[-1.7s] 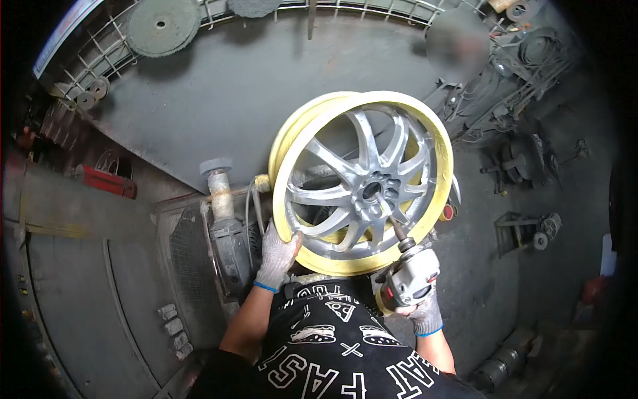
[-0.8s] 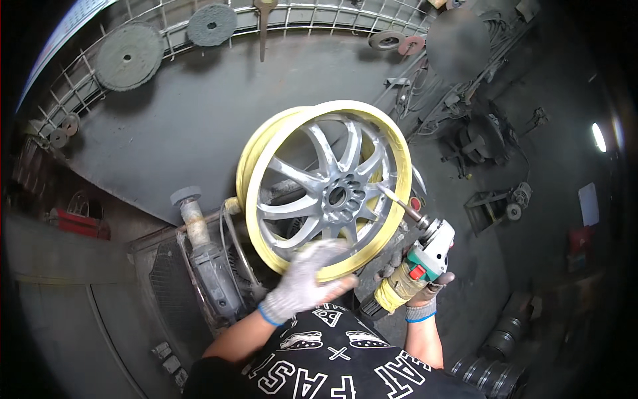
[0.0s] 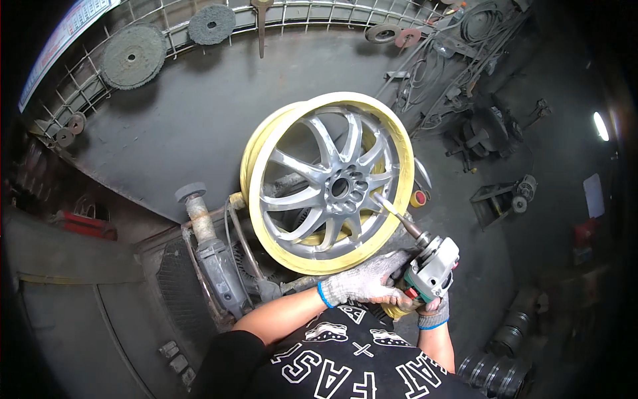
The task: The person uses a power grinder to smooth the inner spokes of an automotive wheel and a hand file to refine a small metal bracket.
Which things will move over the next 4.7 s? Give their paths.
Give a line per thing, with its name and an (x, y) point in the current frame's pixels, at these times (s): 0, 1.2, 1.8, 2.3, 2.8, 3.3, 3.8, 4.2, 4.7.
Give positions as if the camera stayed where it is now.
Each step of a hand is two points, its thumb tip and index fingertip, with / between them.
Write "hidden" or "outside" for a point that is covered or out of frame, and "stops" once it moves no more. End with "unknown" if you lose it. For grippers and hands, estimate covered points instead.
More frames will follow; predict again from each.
power grinder with taped body and pointed sanding tip: (427, 274) (449, 183) (424, 196) (414, 197) (399, 206) (401, 217) (395, 212) (395, 207) (394, 205)
left hand: (406, 311)/(418, 249) (461, 210)/(430, 175) (456, 200)/(418, 181) (438, 197)/(409, 175) (405, 195)/(387, 188) (402, 214)/(390, 198) (396, 216)/(382, 202) (390, 205)/(378, 201) (387, 199)/(371, 192)
right hand: (424, 307)/(417, 256) (462, 206)/(436, 175) (420, 223)/(424, 186) (422, 230)/(408, 202) (409, 233)/(400, 206) (416, 235)/(399, 215) (414, 220)/(400, 207) (419, 80)/(418, 80) (383, 53)/(382, 59)

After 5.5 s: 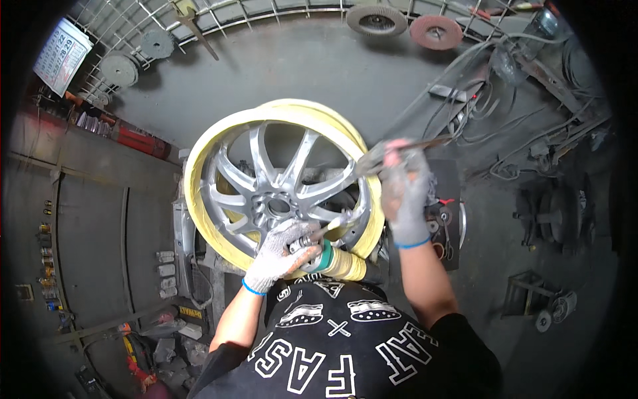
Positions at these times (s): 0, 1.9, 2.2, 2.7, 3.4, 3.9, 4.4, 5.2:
power grinder with taped body and pointed sanding tip: (327, 256) (325, 256) (315, 267) (314, 273) (341, 278) (356, 269) (364, 259) (369, 257)
flat rusty metal blade with a hole: (421, 146) (386, 211) (374, 244) (392, 231) (393, 227) (404, 217) (430, 215) (428, 211)
left hand: (318, 252)/(315, 231) (311, 250)/(310, 237) (304, 259)/(296, 253) (322, 280)/(323, 257) (340, 278)/(355, 268) (357, 262)/(372, 243) (370, 245)/(372, 227) (371, 246)/(369, 235)
right hand: (391, 149)/(386, 145) (377, 229)/(378, 231) (373, 257)/(375, 258) (386, 247)/(378, 248) (384, 239)/(375, 225) (393, 231)/(388, 227) (411, 230)/(407, 227) (418, 228)/(412, 235)

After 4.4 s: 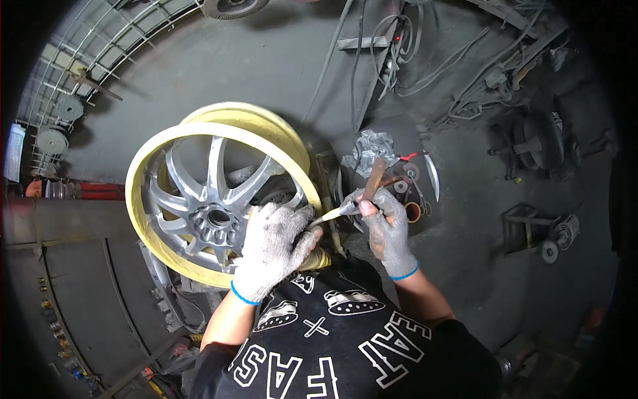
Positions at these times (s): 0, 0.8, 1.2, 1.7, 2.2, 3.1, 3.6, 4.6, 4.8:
power grinder with taped body and pointed sanding tip: (311, 249) (315, 246) (310, 246) (310, 249) (314, 249) (303, 248) (307, 249) (329, 248) (328, 249)
flat rusty metal blade with a hole: (373, 183) (366, 182) (365, 184) (361, 182) (364, 179) (369, 180) (367, 183) (358, 186) (350, 191)
left hand: (313, 233)/(310, 213) (315, 233)/(309, 223) (316, 237)/(313, 222) (314, 229)/(306, 227) (328, 221)/(318, 205) (324, 213)/(335, 205) (337, 216)/(335, 202) (344, 210)/(340, 197) (336, 216)/(333, 202)
right hand: (359, 204)/(355, 200) (363, 200)/(361, 209) (364, 205)/(357, 201) (366, 207)/(358, 205) (369, 203)/(363, 191) (378, 201)/(370, 192) (385, 198)/(371, 185) (363, 206)/(360, 202) (357, 209)/(356, 204)

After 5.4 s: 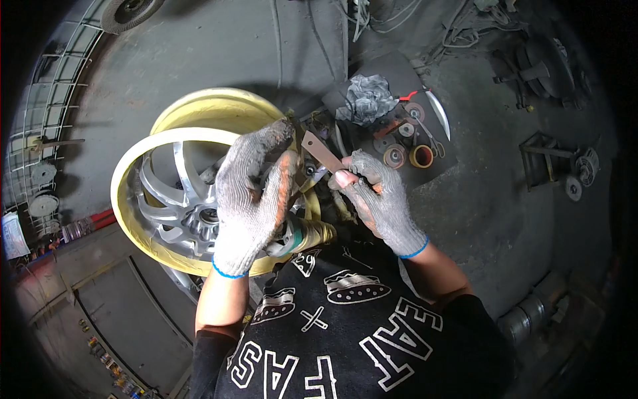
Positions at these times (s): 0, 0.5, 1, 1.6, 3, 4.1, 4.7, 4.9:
power grinder with taped body and pointed sanding tip: (297, 234) (304, 233) (304, 234) (304, 234) (315, 234) (317, 234) (316, 234) (309, 236)
flat rusty metal blade with a hole: (325, 156) (321, 154) (326, 158) (322, 157) (329, 151) (321, 153) (324, 164) (339, 162)
left hand: (286, 156)/(281, 132) (308, 197)/(297, 193) (306, 195)/(294, 196) (311, 194)/(297, 193) (320, 186)/(316, 164) (313, 181)/(315, 170) (309, 185)/(313, 170) (309, 184)/(309, 173)
right hand: (335, 175)/(336, 169) (334, 173)/(340, 166) (337, 174)/(344, 172) (334, 172)/(347, 177) (334, 175)/(340, 169) (325, 179)/(334, 175) (328, 189)/(337, 188) (341, 185)/(346, 186)

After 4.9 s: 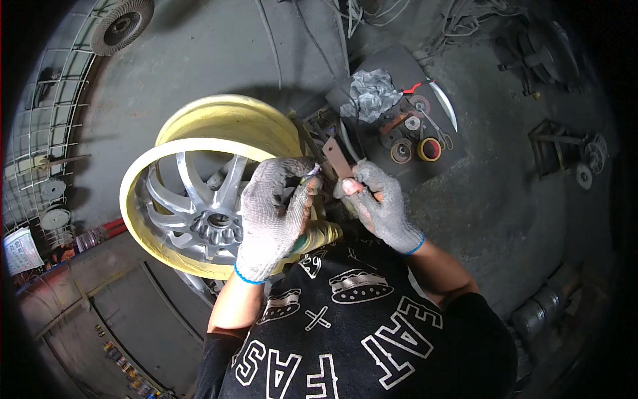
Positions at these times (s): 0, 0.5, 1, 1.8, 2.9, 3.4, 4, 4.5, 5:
flat rusty metal blade with a hole: (339, 162) (317, 158) (309, 158) (327, 176) (318, 177) (317, 189) (327, 176) (314, 183) (326, 186)
left hand: (308, 186)/(307, 174) (315, 194)/(317, 177) (301, 192)/(308, 174) (304, 187)/(300, 177) (299, 191)/(305, 175) (297, 192)/(295, 182) (299, 198)/(305, 178) (293, 193)/(294, 182) (295, 206)/(296, 191)
right hand: (342, 184)/(348, 185) (329, 180)/(335, 179) (319, 179)/(332, 189) (342, 192)/(346, 182) (322, 196)/(327, 187) (324, 207)/(329, 199) (331, 195)/(337, 189) (319, 205)/(324, 191) (332, 208)/(338, 197)

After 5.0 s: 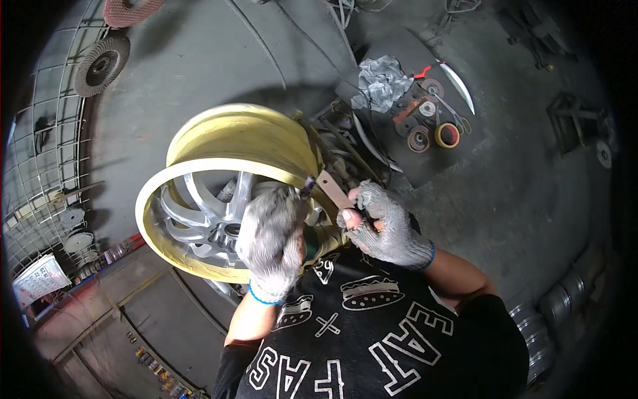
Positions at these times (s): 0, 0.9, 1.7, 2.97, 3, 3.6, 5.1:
power grinder with taped body and pointed sanding tip: (313, 240) (308, 239) (319, 241) (304, 244) (304, 244) (292, 243) (281, 251)
flat rusty metal blade with a hole: (334, 193) (321, 182) (322, 191) (319, 204) (319, 205) (340, 189) (319, 195)
left hand: (301, 219)/(300, 204) (302, 238)/(291, 224) (301, 202)/(302, 192) (291, 191)/(291, 178) (291, 191)/(291, 177) (277, 196)/(284, 178) (300, 183)/(325, 162)
right hand: (342, 215)/(347, 203) (334, 233)/(318, 217) (327, 216)/(325, 181) (326, 225)/(323, 196) (326, 226)/(323, 197) (363, 212)/(353, 193) (353, 196)/(332, 191)

